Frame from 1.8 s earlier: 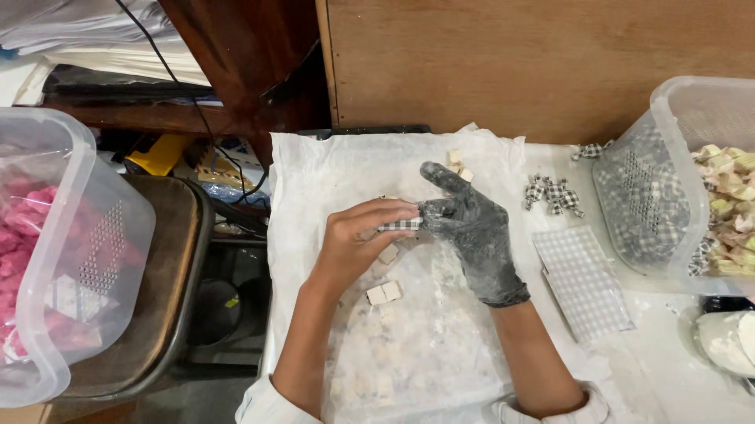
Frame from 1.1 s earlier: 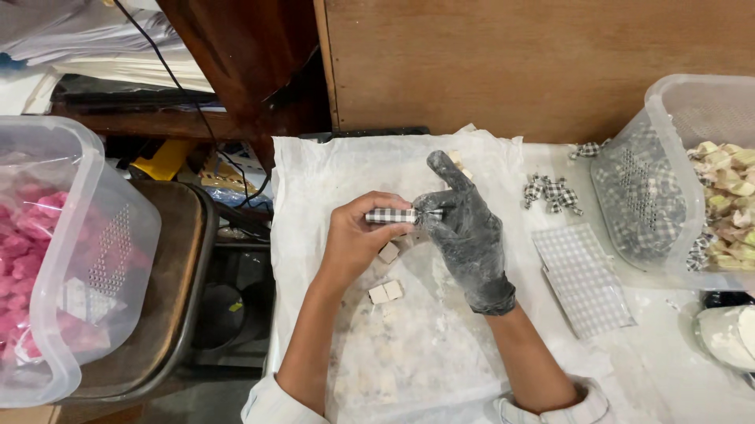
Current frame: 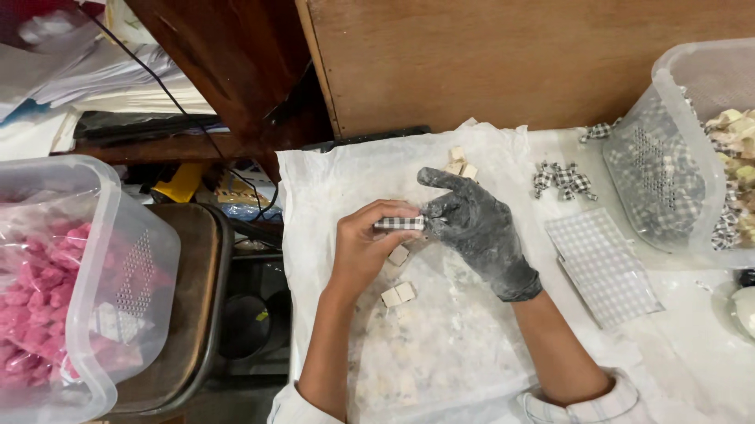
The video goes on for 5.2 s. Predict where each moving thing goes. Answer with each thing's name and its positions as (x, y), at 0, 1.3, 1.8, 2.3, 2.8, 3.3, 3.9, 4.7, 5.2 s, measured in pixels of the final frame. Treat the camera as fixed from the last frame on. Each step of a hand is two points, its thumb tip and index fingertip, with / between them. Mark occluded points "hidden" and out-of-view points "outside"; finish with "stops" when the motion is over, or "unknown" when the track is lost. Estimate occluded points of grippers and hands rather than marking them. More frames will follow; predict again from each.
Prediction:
candy in black-and-white checkered wrapper: (403, 223) (402, 223) (391, 214) (404, 223) (407, 227) (399, 216) (405, 217) (412, 214) (421, 211)
left hand: (422, 235)/(416, 217) (423, 239)/(406, 216) (418, 218)/(404, 222) (428, 243)/(415, 207) (428, 245)/(421, 217) (422, 233)/(411, 214) (426, 234)/(420, 210) (405, 225)/(407, 202) (417, 222)/(408, 209)
right hand: (420, 224)/(425, 180) (416, 226)/(418, 183) (422, 226)/(419, 183) (415, 225)/(418, 187) (423, 221)/(405, 188) (420, 220)/(431, 173) (424, 217)/(432, 189) (401, 217)/(424, 181) (427, 205)/(444, 173)

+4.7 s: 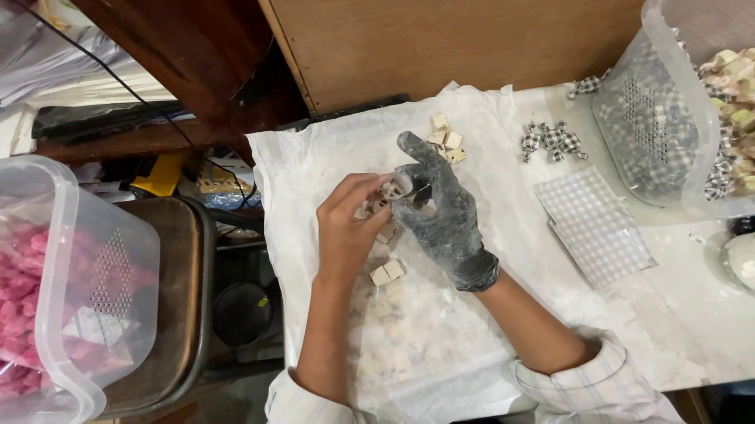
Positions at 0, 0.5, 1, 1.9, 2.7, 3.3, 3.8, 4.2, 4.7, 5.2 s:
left hand: (390, 200)/(388, 175) (401, 196)/(390, 184) (396, 194)/(387, 180) (404, 198)/(391, 177) (404, 196)/(394, 180) (409, 205)/(403, 188) (399, 197)/(393, 174) (396, 207)/(387, 179) stops
right hand: (382, 192)/(403, 152) (409, 177)/(424, 141) (396, 182)/(413, 150) (404, 191)/(408, 167) (407, 192)/(413, 172) (413, 194)/(415, 179) (404, 195)/(407, 179) (406, 187)/(405, 184) (427, 191)/(432, 178) (402, 192)/(413, 179)

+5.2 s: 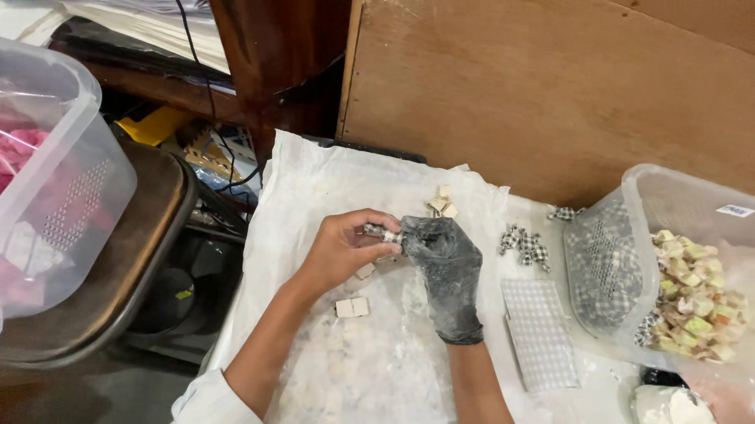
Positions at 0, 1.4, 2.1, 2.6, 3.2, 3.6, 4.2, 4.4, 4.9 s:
right hand: (396, 239)/(410, 232) (407, 234)/(421, 217) (405, 239)/(415, 219) (403, 231)/(422, 217) (401, 235)/(427, 224) (400, 240)/(418, 217) (406, 231)/(426, 208) (409, 237)/(425, 214) (401, 234)/(423, 199)

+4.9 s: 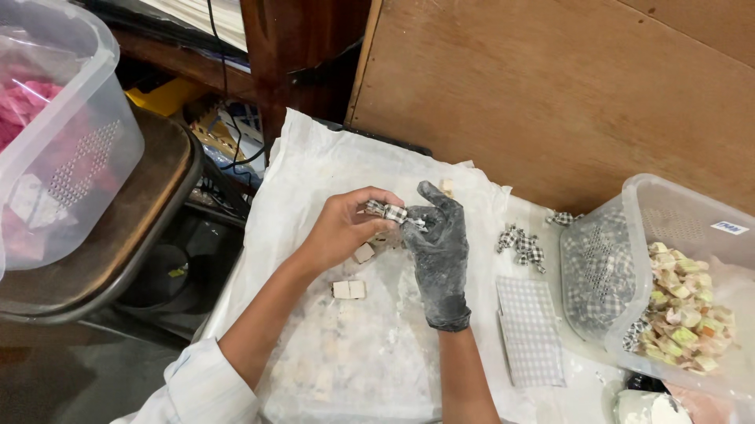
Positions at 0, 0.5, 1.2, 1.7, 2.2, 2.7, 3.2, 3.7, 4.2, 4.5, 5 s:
candy in black-and-white checkered wrapper: (395, 213) (404, 215) (396, 223) (400, 213) (400, 217) (397, 210) (471, 224) (551, 240) stops
checkered wrapper sheet: hidden hidden hidden hidden hidden hidden hidden (546, 324) (524, 320) (520, 319) (515, 316)
left hand: (398, 230)/(400, 205) (401, 230)/(403, 201) (394, 231)/(403, 219) (397, 221)/(398, 205) (395, 231)/(386, 192) (392, 223)/(373, 183) (388, 210)/(384, 188) (390, 214)/(394, 198) (390, 210)/(397, 201) (384, 205)/(393, 200) (381, 206)/(390, 201)
right hand: (405, 223)/(429, 190) (417, 217)/(440, 205) (405, 237)/(411, 210) (409, 219)/(426, 205) (403, 235)/(410, 205) (428, 224)/(412, 203) (515, 212)/(490, 194) (393, 233)/(395, 212) (506, 295)/(521, 287) stops

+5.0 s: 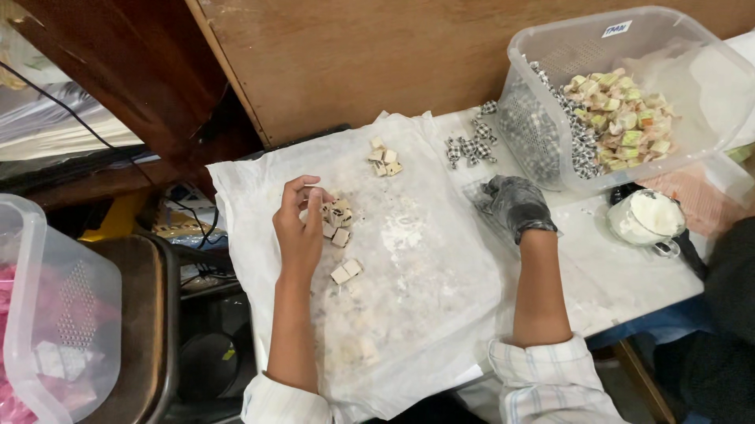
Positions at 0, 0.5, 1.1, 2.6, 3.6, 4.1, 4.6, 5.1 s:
checkered wrapper sheet: (488, 208) (487, 209) (489, 211) (273, 169) (337, 168) (333, 178) (325, 184) (321, 185)
pair of cream nougat cubes: (346, 272) (346, 272) (346, 272) (345, 275) (354, 193) (358, 199) (350, 197) (348, 206)
left hand: (313, 191)/(318, 183) (314, 191)/(319, 182) (316, 191)/(319, 182) (274, 204)/(285, 199) (328, 194)/(334, 184) (328, 199)/(337, 194) (324, 194)/(338, 187) (322, 199)/(333, 204)
right hand: (480, 195)/(484, 188) (484, 198)/(487, 188) (483, 195)/(488, 188) (331, 240)/(331, 238) (361, 196)/(350, 163) (346, 204)/(352, 176) (341, 193)/(345, 173) (340, 201)/(336, 187)

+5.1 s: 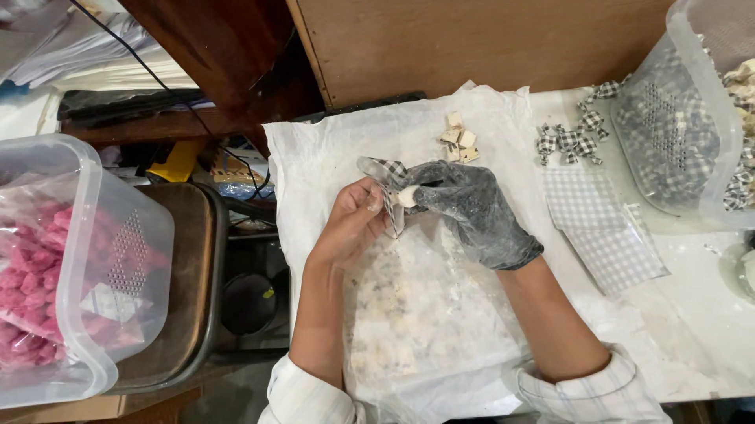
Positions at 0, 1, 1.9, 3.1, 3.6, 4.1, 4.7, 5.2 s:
checkered wrapper sheet: (388, 191) (395, 191) (379, 169) (422, 160) (389, 147) (393, 147) (399, 146) (380, 135)
pair of cream nougat cubes: (409, 196) (418, 191) (430, 174) hidden (419, 161) (434, 153) (462, 135) (518, 112)
left hand: (382, 189)/(394, 194) (383, 188)/(404, 185) (362, 168)/(379, 155) (404, 190)/(403, 160) (371, 177)/(385, 177) (385, 178)/(385, 174) (393, 179)/(387, 175) (378, 171)/(364, 158)
right hand: (403, 197)/(402, 180) (408, 194)/(412, 176) (425, 176)/(433, 151) (411, 177)/(428, 163) (414, 174)/(429, 149) (413, 163)/(435, 140) (462, 132)/(477, 113) (507, 121)/(515, 106)

